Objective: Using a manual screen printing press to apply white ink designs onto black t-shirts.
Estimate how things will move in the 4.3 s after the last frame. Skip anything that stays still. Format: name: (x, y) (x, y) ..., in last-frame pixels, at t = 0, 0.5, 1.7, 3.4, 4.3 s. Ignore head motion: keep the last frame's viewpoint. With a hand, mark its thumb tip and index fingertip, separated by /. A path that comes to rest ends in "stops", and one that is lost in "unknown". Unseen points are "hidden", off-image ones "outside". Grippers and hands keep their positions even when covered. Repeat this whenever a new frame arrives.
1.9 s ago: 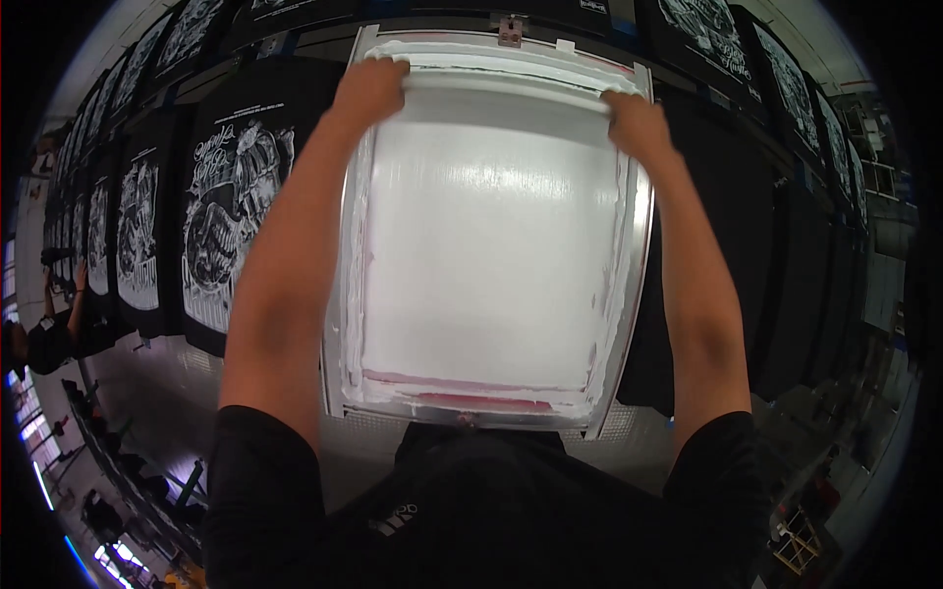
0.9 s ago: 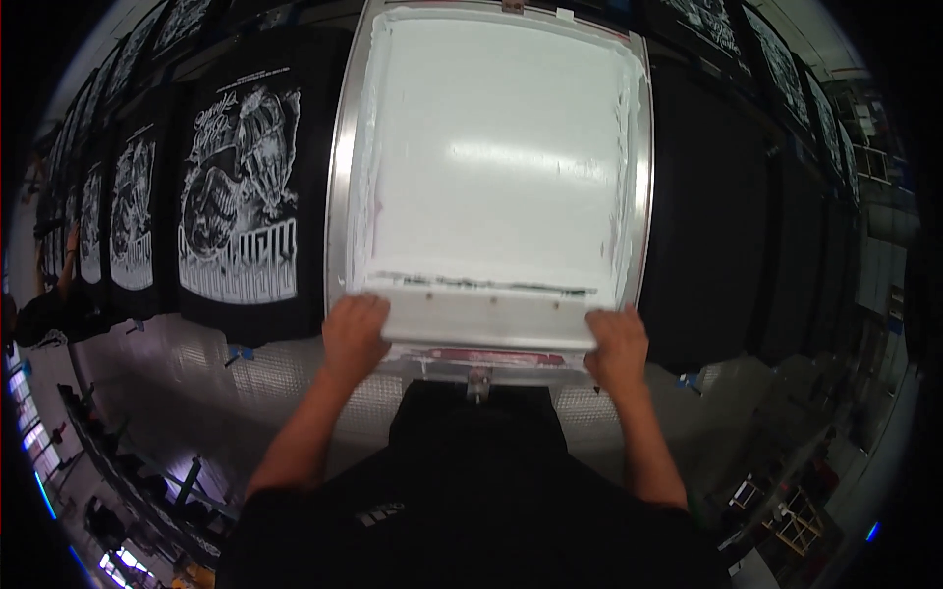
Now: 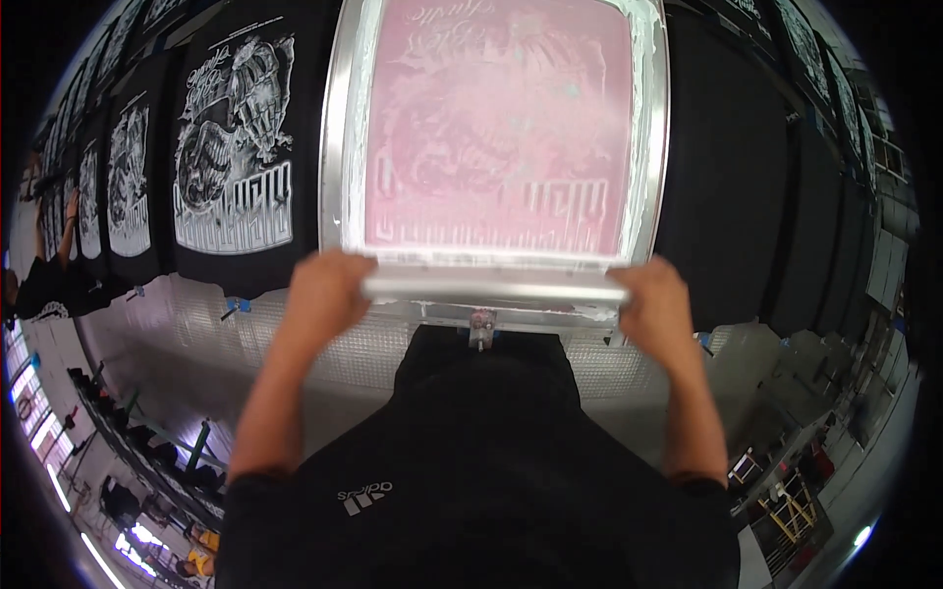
aluminium squeegee: (494, 283) (490, 281) outside (539, 257) (698, 258)
metal-framed printing screen: (497, 125) (497, 125) (490, 136) (520, 132) (670, 159)
left hand: (362, 281)/(366, 260) (371, 281)/(378, 261) (479, 355)/(477, 369) (340, 257)/(346, 243) (574, 245)/(556, 233)
right hand: (633, 293)/(615, 266) (607, 303)/(598, 271) outside (667, 292)/(670, 270) (762, 292)/(765, 279)

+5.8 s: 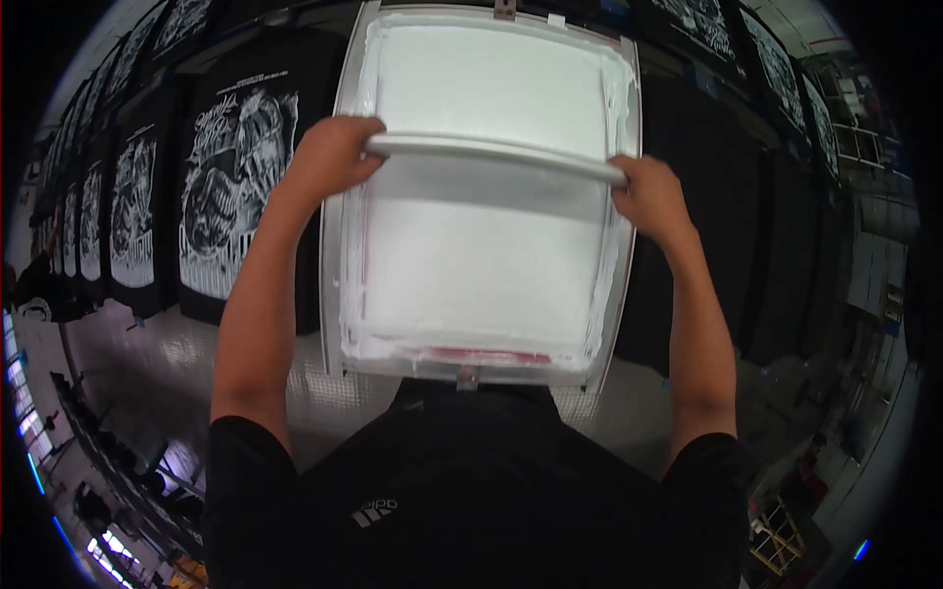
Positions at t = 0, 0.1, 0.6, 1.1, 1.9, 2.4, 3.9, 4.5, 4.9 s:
aluminium squeegee: (498, 152) (505, 89) (488, 238) (473, 369) (500, 38) (475, 364) (464, 10) (473, 329) (487, 276)
left hand: (381, 151)/(381, 135) (388, 94)/(391, 75) (371, 245)/(375, 222) (369, 378)/(375, 358) (407, 52)/(394, 34) (372, 369)/(377, 347) (470, 406)/(464, 416) (475, 387)/(469, 398) (466, 391)/(461, 395)
right hand: (628, 190)/(617, 173) (622, 126)/(611, 111) (611, 260)/(601, 237) (581, 390)/(572, 365) (607, 74)/(595, 56) (588, 379)/(575, 354) (565, 31)/(547, 15) (536, 340)/(516, 317) (560, 290)/(540, 265)

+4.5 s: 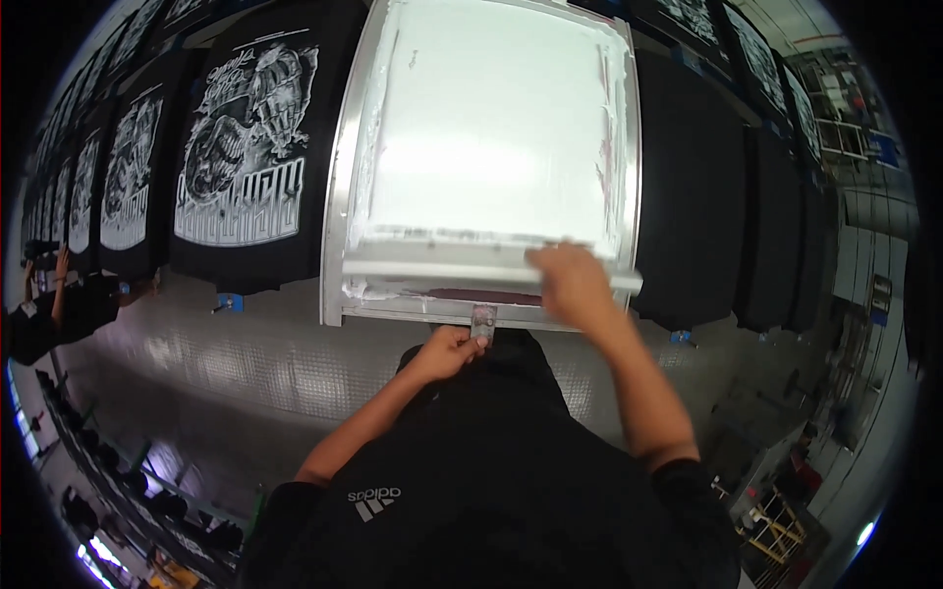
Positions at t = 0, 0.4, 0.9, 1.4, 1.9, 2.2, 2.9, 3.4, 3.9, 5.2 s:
aluminium squeegee: (491, 267) (506, 209) (521, 35) (499, 162) (486, 309) (495, 226) (506, 101) (488, 316) (510, 52) (505, 119)
left hand: (486, 340)/(479, 355) (476, 348)/(469, 355) (455, 59)/(454, 25) (394, 168)/(407, 141) (376, 323)/(382, 301) (383, 230)/(393, 205) (393, 109)/(389, 91) (379, 322)/(389, 302) (423, 47)/(423, 30) (480, 345)/(475, 358)
right hand: (555, 277)/(535, 253) (577, 224)/(558, 197) (554, 49)/(543, 27) (600, 188)/(590, 171) (591, 334)/(580, 309) (596, 259)/(587, 228) (625, 145)/(610, 125) (588, 338)/(576, 310) (604, 89)/(594, 73) (565, 136)/(544, 116)

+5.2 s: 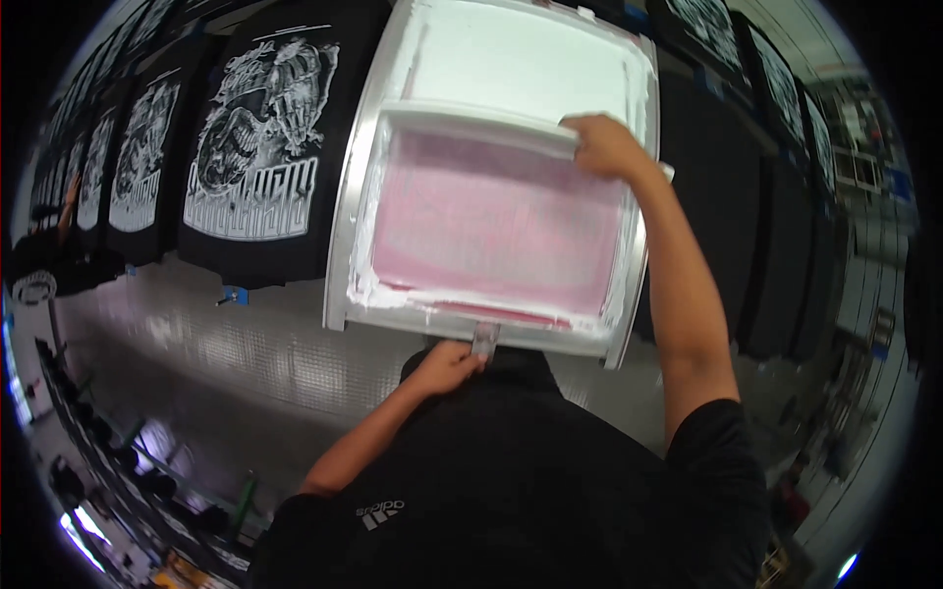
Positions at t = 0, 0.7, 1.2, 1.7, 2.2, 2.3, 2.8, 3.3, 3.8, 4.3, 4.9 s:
aluminium squeegee: (523, 133) (490, 301) (537, 268) (682, 316) (687, 285) (686, 284) (684, 288) (694, 343) (732, 183) (715, 237) (685, 356)
metal-framed printing screen: (501, 169) (504, 167) (530, 175) (681, 219) (677, 215) (676, 213) (678, 216) stops
left hand: (482, 357)/(476, 370) (458, 355)/(439, 358) (354, 244)/(356, 232) (589, 285)/(575, 270) (597, 256)/(578, 245) (594, 255)/(577, 243) (593, 263)/(582, 252) (644, 337)/(651, 310) (684, 162)/(685, 148) (661, 226)/(669, 210) (629, 362)/(643, 345)
right hand: (583, 156)/(562, 132) (596, 327)/(598, 307) (648, 304)/(650, 285) (743, 341)/(746, 330) (744, 319)/(745, 306) (743, 318)/(744, 306) (741, 320)/(742, 307) (734, 353)/(733, 341) (767, 218)/(764, 204) (753, 262)/(750, 247) (724, 369)/(723, 352)

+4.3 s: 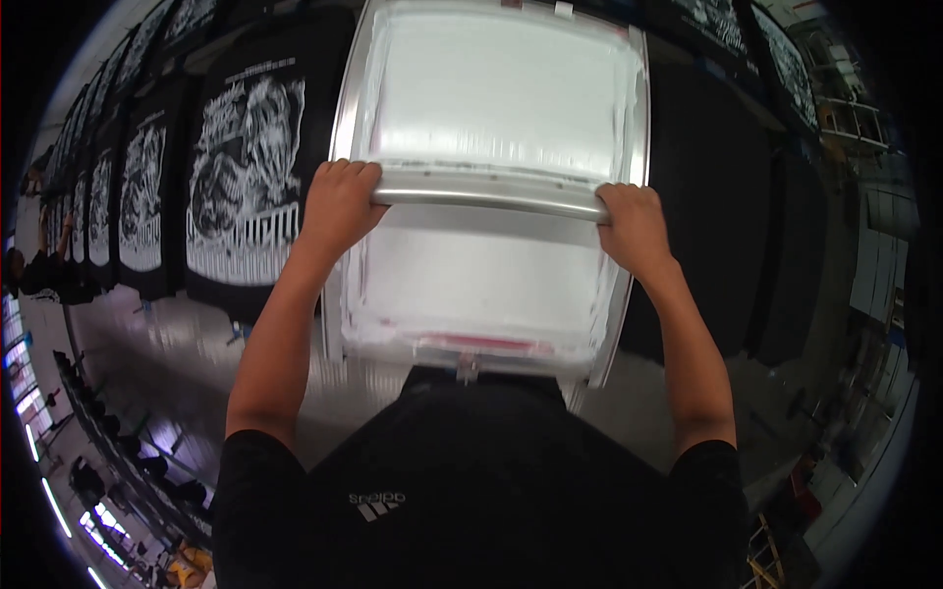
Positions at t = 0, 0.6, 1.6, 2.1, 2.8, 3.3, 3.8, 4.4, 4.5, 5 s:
aluminium squeegee: (492, 193) (472, 366) (485, 249) (472, 363) (509, 14) (495, 2) (493, 144) (492, 232) (508, 114) (499, 18)
left hand: (377, 201)/(375, 179) (371, 367)/(375, 348) (368, 248)/(368, 220) (374, 357)/(377, 341) (413, 22)/(398, 4) (462, 390)/(453, 395) (474, 380)/(469, 390) (468, 380)/(461, 382) (463, 385)/(448, 384) (406, 32)/outside
right hand: (614, 221)/(603, 197) (579, 387)/(570, 362) (626, 270)/(612, 245) (578, 376)/(571, 350) (612, 45)/(601, 30) (596, 32)/(583, 16) (564, 168)/(538, 145) (556, 270)/(536, 246) (572, 138)/(551, 115) (595, 47)/(581, 28)

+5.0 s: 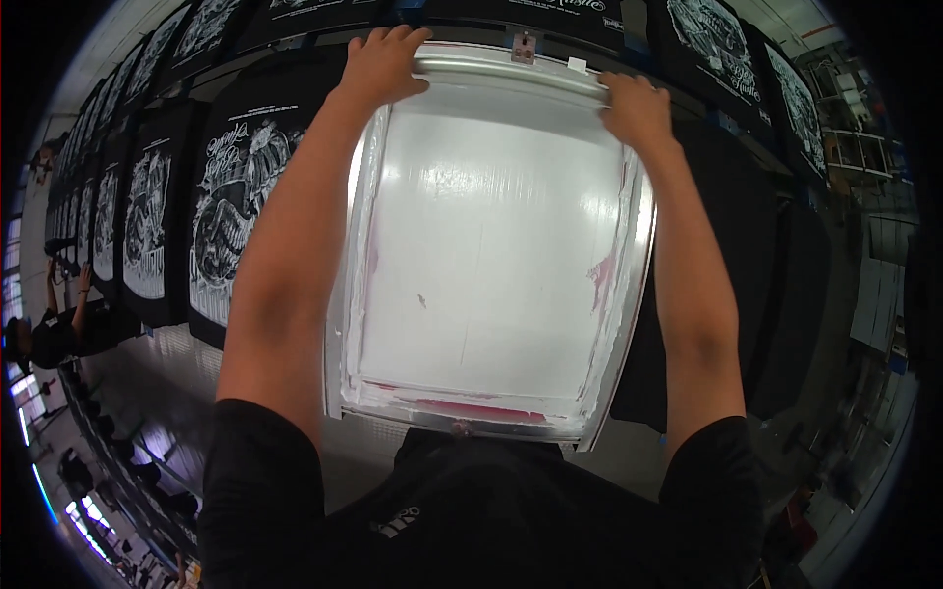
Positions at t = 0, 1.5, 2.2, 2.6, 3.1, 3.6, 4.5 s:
aluminium squeegee: (514, 77) (512, 144) (468, 418) (481, 347) (526, 80) (512, 52) (468, 424)
left hand: (417, 87)/(427, 47) (414, 143)/(410, 119) (374, 412)/(376, 401) (378, 340)/(384, 327) (433, 88)/(428, 65) (450, 443)/(437, 443) (467, 432)/(465, 428)
right hand: (612, 112)/(599, 89) (617, 177)/(608, 155) (570, 438)/(561, 416) (582, 378)/(575, 352) (630, 121)/(616, 102) (623, 94)/(610, 75) (524, 444)/(511, 427)

